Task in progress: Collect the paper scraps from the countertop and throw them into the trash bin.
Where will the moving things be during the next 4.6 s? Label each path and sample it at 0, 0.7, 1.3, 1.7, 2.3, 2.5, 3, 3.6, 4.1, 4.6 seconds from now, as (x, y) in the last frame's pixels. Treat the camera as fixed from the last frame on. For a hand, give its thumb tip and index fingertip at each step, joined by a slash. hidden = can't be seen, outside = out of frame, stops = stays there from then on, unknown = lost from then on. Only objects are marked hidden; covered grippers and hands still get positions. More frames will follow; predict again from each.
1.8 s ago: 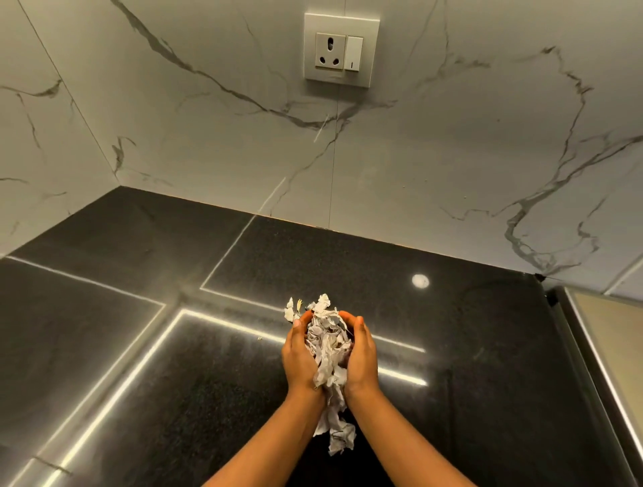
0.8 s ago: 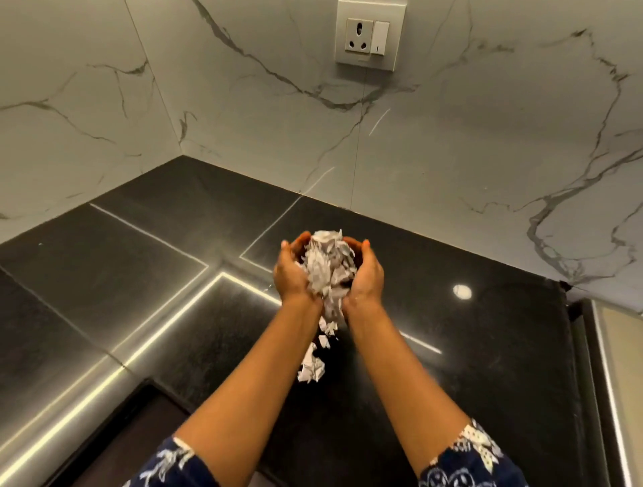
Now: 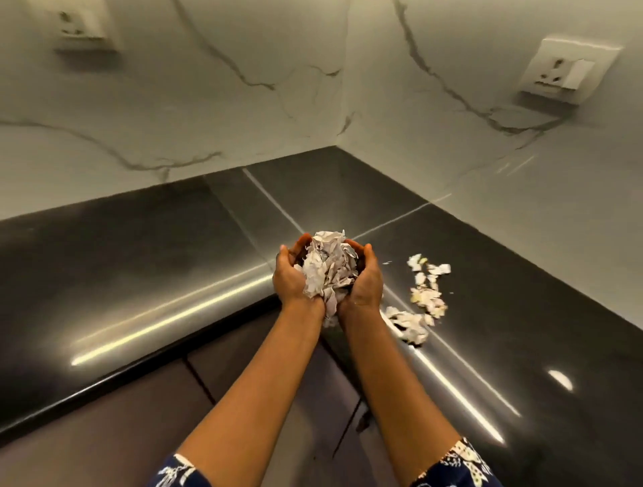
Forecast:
large bunch of paper scraps: (329, 266) outside outside stops
single small paper scrap: hidden hidden (241, 446) (241, 446) (229, 482) outside outside hidden hidden hidden
left hand: (289, 245)/(314, 239) outside outside outside outside outside outside outside outside outside
right hand: (360, 246)/(342, 247) outside outside (240, 486)/(240, 482) (256, 465)/(252, 454) outside outside outside outside outside

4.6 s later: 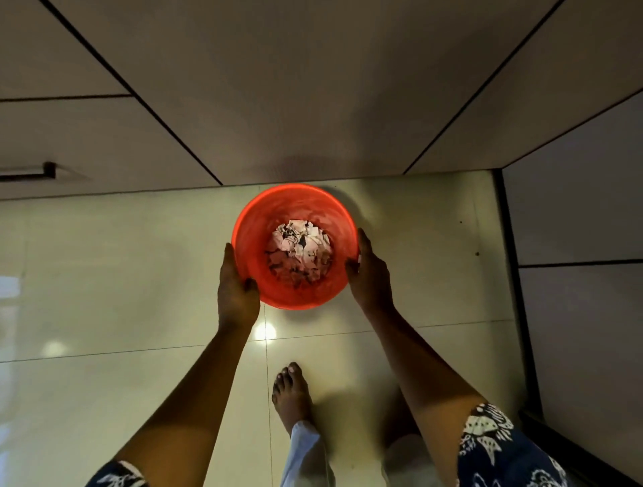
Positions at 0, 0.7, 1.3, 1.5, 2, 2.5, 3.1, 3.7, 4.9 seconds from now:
red plastic trash bin: (295, 246) (360, 246) stops

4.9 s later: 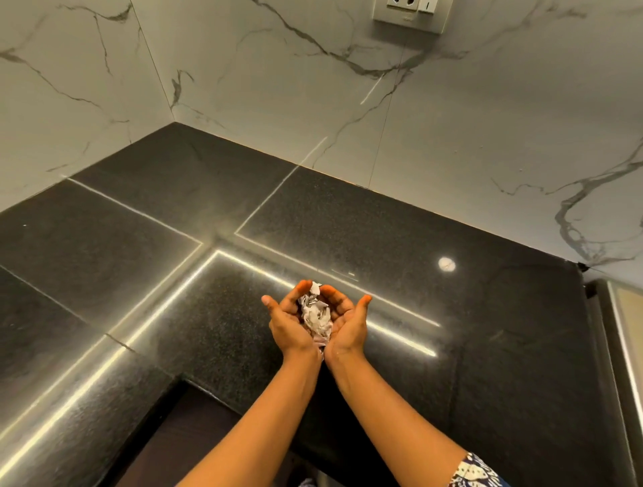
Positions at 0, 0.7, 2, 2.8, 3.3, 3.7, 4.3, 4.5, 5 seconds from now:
medium bunch of paper scraps: (315, 316) (276, 322) outside stops
few tiny paper bits: hidden hidden hidden (315, 361) (309, 310) (308, 338) (307, 377) (291, 390) (255, 440)
left hand: (267, 295)/(312, 285) (203, 352)/(269, 327) outside outside (227, 415)/(215, 400) (210, 443)/(211, 405) (227, 464)/(229, 414) (226, 458)/(226, 412) (224, 448)/(223, 406)
right hand: (364, 290)/(319, 290) (341, 292)/(284, 310) outside (353, 432)/(355, 396) (311, 336)/(310, 298) (280, 328)/(264, 302) (336, 396)/(320, 334) (306, 424)/(292, 358) (282, 418)/(262, 359)

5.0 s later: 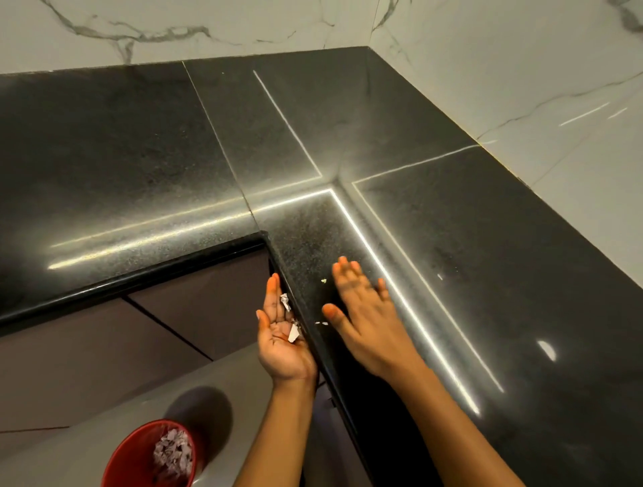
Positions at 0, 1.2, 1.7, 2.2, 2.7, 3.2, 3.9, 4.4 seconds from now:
few tiny paper bits: (290, 319) (297, 340) (202, 411) (130, 465) hidden hidden hidden hidden
red plastic trash bin: (151, 460) (151, 460) (151, 460) (151, 460) (151, 460) (151, 460) (151, 460) (148, 474)
left hand: (264, 308)/(282, 275) (269, 329)/(288, 296) unknown
right hand: (329, 309)/(335, 260) (331, 333)/(352, 275) (347, 324)/(295, 298) (194, 416)/(154, 430) (176, 449)/(161, 453) (259, 411)/(259, 402) (269, 391)/(266, 387) (187, 458)/(186, 439)

